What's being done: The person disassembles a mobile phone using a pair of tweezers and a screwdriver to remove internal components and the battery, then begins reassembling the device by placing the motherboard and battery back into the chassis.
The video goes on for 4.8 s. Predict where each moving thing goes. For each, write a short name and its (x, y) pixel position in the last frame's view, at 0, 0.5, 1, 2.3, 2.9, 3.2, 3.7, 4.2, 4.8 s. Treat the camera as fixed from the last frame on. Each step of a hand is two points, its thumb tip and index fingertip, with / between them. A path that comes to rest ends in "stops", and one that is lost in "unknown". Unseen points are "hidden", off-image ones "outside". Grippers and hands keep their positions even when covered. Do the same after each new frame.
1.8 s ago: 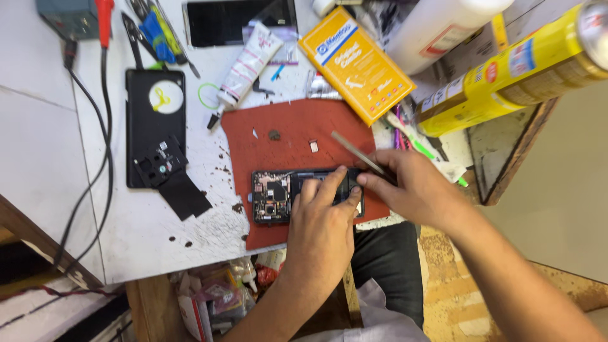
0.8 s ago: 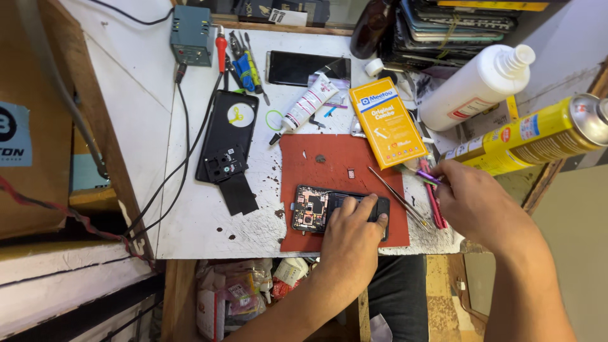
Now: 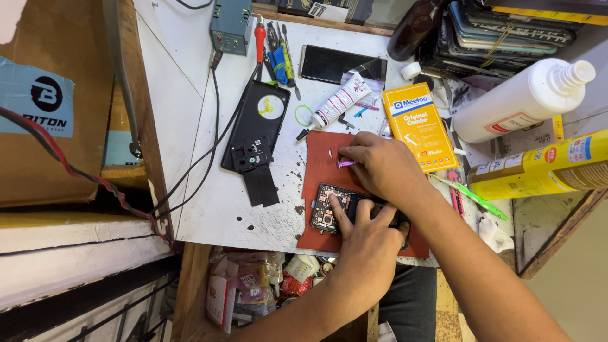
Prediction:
purple precision screwdriver: (353, 162) (349, 169) (349, 163) (391, 165) (407, 160) (418, 154) (450, 297) (418, 155) (393, 147)
left hand: (390, 246)/(402, 233) (398, 238)/(396, 239) (388, 252)/(392, 249) (386, 251)/(391, 242) (394, 239)/(395, 236) (394, 237)/(398, 230) (395, 239)/(396, 238) (403, 233)/(403, 233) (391, 246)/(400, 242)
right hand: (352, 164)/(343, 154) (354, 170)/(345, 160) (350, 169)/(359, 164) (376, 174)/(384, 160) (394, 166)/(422, 138) (405, 164)/(449, 138) (436, 313)/(441, 302) (419, 156)/(443, 143) (383, 147)/(405, 134)

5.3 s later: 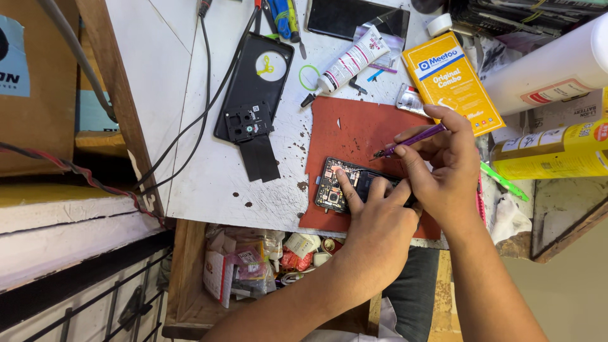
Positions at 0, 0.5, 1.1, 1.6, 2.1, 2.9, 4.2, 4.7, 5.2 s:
purple precision screwdriver: (412, 141) (427, 139) (481, 194) (466, 189) (460, 193) (445, 184) (454, 179) (388, 119) (382, 118)
small magnet with tiny screws: (385, 153) (387, 152) (436, 187) (425, 185) (425, 187) hidden hidden (363, 137) (358, 137)
left hand: (403, 230)/(414, 215) (407, 218)/(414, 211) (407, 220)/(414, 209) (408, 217)/(413, 210) (398, 221)/(412, 207) (403, 219)/(414, 207) (405, 221)/(414, 207) (398, 227)/(410, 214) (399, 229)/(402, 230)
right hand: (400, 149)/(429, 110) (412, 147)/(445, 116) (469, 191)/(536, 188) (455, 190)/(508, 201) (444, 190)/(500, 199) (426, 191)/(466, 183) (435, 184)/(484, 179) (377, 130)/(416, 102) (374, 127)/(410, 99)

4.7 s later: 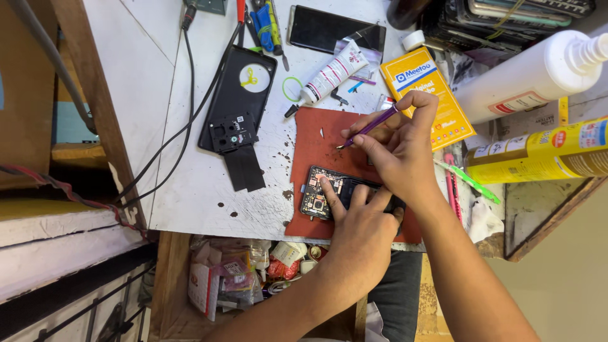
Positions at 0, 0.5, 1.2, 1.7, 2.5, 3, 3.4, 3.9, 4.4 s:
purple precision screwdriver: (371, 125) (365, 125) (469, 195) (459, 215) (448, 224) (436, 225) (438, 228) (450, 212) (461, 198)
small magnet with tiny screws: (348, 143) (343, 143) (426, 196) (417, 215) (412, 215) hidden hidden hidden hidden
left hand: (384, 230)/(395, 217) (385, 231)/(388, 232) (389, 224)/(399, 211) (389, 227)/(400, 216) (394, 225)/(400, 212) (395, 225)/(402, 210) (387, 229)/(399, 210) (373, 217)/(377, 198) (402, 214)/(415, 201)
right hand: (361, 137)/(396, 110) (358, 133)/(391, 106) (461, 193)/(512, 196) (444, 215)/(498, 218) (437, 217)/(488, 227) (416, 221)/(465, 234) (412, 221)/(453, 215) (426, 223)/(456, 220) (450, 200)/(470, 201)

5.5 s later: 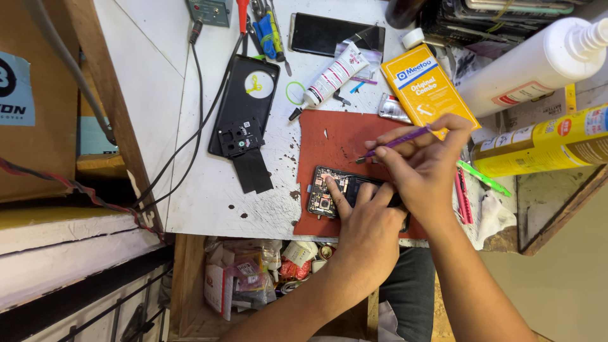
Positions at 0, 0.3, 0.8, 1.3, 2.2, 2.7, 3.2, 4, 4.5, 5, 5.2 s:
purple precision screwdriver: (397, 142) (470, 192) (462, 196) (445, 191) (452, 186) (444, 174) (381, 121) (465, 166) (470, 173) (458, 203) (457, 202)
small magnet with tiny screws: (366, 157) (423, 192) (422, 193) hidden hidden hidden (348, 145) (424, 170) (424, 175) (415, 204) (413, 204)
left hand: (393, 224)/(407, 215) (394, 221)/(406, 208) (399, 221)/(405, 208) (396, 222)/(406, 207) (385, 232)/(394, 210) (392, 229)/(403, 215) (391, 228)/(405, 212) (398, 228)/(408, 214) stops
right hand: (384, 152)/(425, 133) (450, 189)/(508, 195) (445, 195)/(497, 203) (427, 194)/(455, 193) (417, 188)/(451, 178) (421, 182)/(465, 167) (367, 132)/(406, 105) (448, 170)/(502, 164) (451, 176)/(506, 174) (442, 205)/(498, 204) (439, 205)/(494, 203)

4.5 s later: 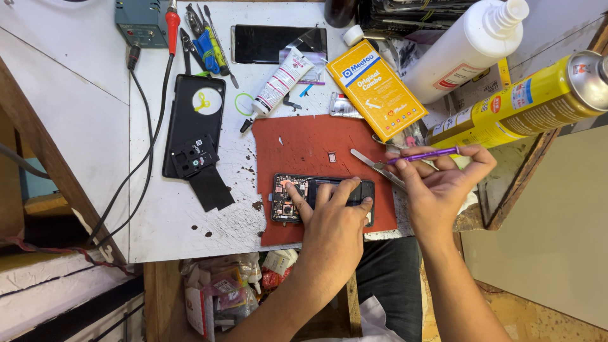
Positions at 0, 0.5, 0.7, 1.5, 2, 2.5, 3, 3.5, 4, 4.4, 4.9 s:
purple precision screwdriver: (420, 157) (414, 187) (412, 186) (408, 185) (386, 197) (390, 189) (383, 191) (413, 153) (332, 128) (405, 156) (424, 203)
small magnet with tiny screws: (379, 165) (374, 194) (373, 195) (370, 194) hidden hidden hidden hidden (302, 151) (363, 165) (383, 206)
left hand: (363, 220)/(369, 206) (363, 216)/(369, 210) (362, 216)/(368, 210) (360, 215)/(367, 207) (356, 219)/(364, 213) (353, 222)/(366, 207) (354, 223)/(363, 213) (358, 216)/(363, 212) (351, 223)/(361, 216) (360, 214)/(361, 212) (362, 219)/(366, 202)
right hand: (404, 162)/(452, 153) (400, 192)/(449, 183) (397, 191)/(445, 182) (394, 189)/(441, 180) (374, 197)/(412, 196) (367, 191)/(402, 185) (370, 200)/(397, 194) (385, 163)/(434, 149) (323, 141)/(353, 114) (388, 165)/(436, 150) (412, 207)/(459, 199)

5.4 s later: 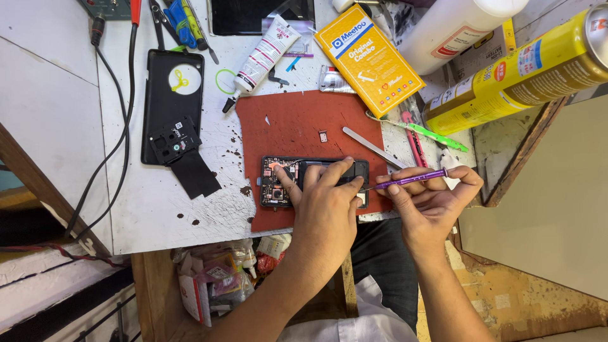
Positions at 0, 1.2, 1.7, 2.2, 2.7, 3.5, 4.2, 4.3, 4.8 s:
purple precision screwdriver: (407, 181) (429, 185) (430, 188) (401, 191) (381, 191) (390, 190) (391, 192) (379, 192) (401, 172)
small magnet with tiny screws: (370, 188) (384, 190) (383, 194) (369, 191) hidden hidden hidden hidden hidden
left hand: (356, 201)/(361, 183) (371, 197)/(369, 192) (381, 202)/(374, 197) (362, 203)/(362, 175) (357, 200)/(359, 175) (355, 200)/(358, 177) stops
right hand: (394, 186)/(444, 174) (412, 191)/(462, 180) (413, 194)/(469, 181) (388, 198)/(437, 191) (373, 200)/(405, 195) (366, 193)/(405, 189) (369, 196)/(390, 189) (371, 199)/(396, 192) (387, 175)/(438, 164)

